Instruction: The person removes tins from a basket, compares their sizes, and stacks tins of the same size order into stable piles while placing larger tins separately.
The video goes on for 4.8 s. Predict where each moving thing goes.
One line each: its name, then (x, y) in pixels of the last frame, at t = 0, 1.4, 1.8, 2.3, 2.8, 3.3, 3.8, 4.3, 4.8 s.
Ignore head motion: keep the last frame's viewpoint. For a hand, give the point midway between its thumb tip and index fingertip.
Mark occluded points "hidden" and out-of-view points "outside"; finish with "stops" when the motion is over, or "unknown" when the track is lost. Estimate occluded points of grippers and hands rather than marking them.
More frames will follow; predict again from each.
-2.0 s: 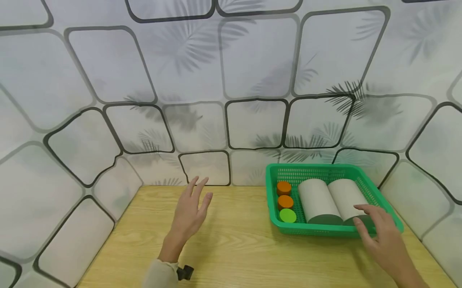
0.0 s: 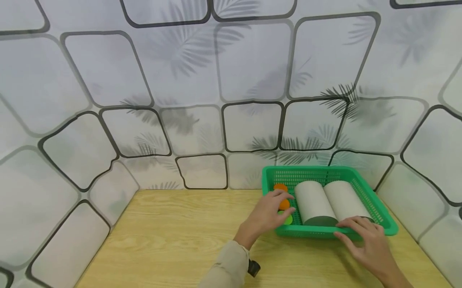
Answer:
small green tin: (287, 219) (289, 218) (289, 217) (291, 213) (289, 206) (280, 200) (264, 199) (247, 194) (233, 193)
left hand: (294, 204) (291, 215) (290, 217) (294, 214) (293, 206) (288, 199) (269, 197) (252, 193) (236, 192)

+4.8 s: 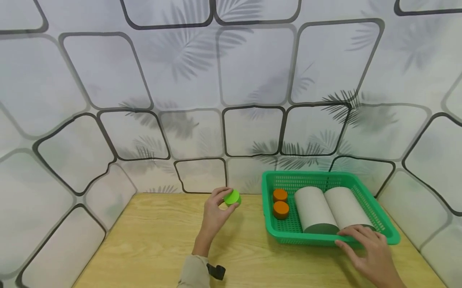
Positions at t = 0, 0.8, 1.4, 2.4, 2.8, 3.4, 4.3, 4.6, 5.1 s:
small green tin: (232, 198) (228, 204) (226, 210) stops
left hand: (236, 197) (229, 205) (229, 209) (227, 203) (230, 199) (254, 198) (289, 202) (292, 206) (292, 211)

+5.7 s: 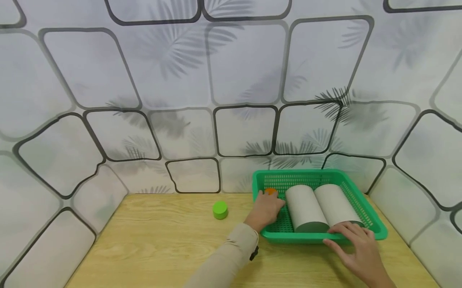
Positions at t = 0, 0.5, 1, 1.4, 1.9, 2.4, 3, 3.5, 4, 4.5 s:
small orange tin: hidden (280, 210) (280, 205) (272, 205) (251, 209) (227, 200) (219, 195) (218, 195) (218, 198) (218, 200)
left hand: (277, 212) (282, 209) (283, 205) (277, 206) (258, 208) (233, 198) (224, 194) (221, 194) (220, 197) (219, 200)

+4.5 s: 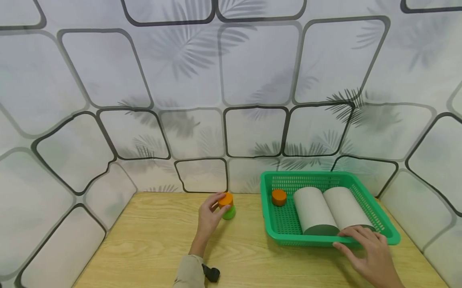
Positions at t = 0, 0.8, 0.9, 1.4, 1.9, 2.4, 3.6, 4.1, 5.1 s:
left hand: (227, 200) (229, 202) (229, 201) (228, 199) (232, 196) (244, 199) (285, 193) (289, 196) (285, 199)

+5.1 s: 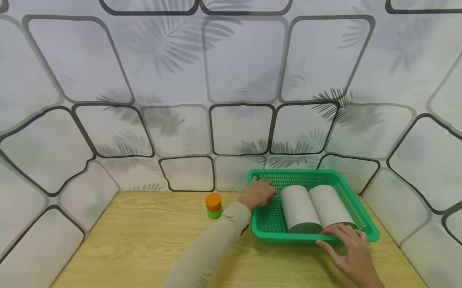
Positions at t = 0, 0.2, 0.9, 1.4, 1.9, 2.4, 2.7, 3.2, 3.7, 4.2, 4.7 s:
small orange tin: hidden hidden (271, 196) (271, 195) (267, 199) (256, 205) (252, 207) (237, 201) (220, 193) (212, 190) (212, 192)
left hand: (272, 197) (271, 197) (273, 196) (275, 195) (272, 198) (261, 204) (258, 205) (244, 199) (226, 192) (218, 188) (215, 190)

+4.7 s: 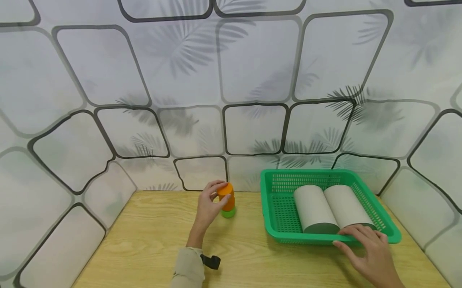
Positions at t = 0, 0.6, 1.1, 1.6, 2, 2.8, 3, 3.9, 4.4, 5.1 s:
left hand: (228, 190) (229, 193) (229, 192) (227, 188) (246, 187) (301, 194) (304, 196) (309, 192) (311, 197) (312, 199)

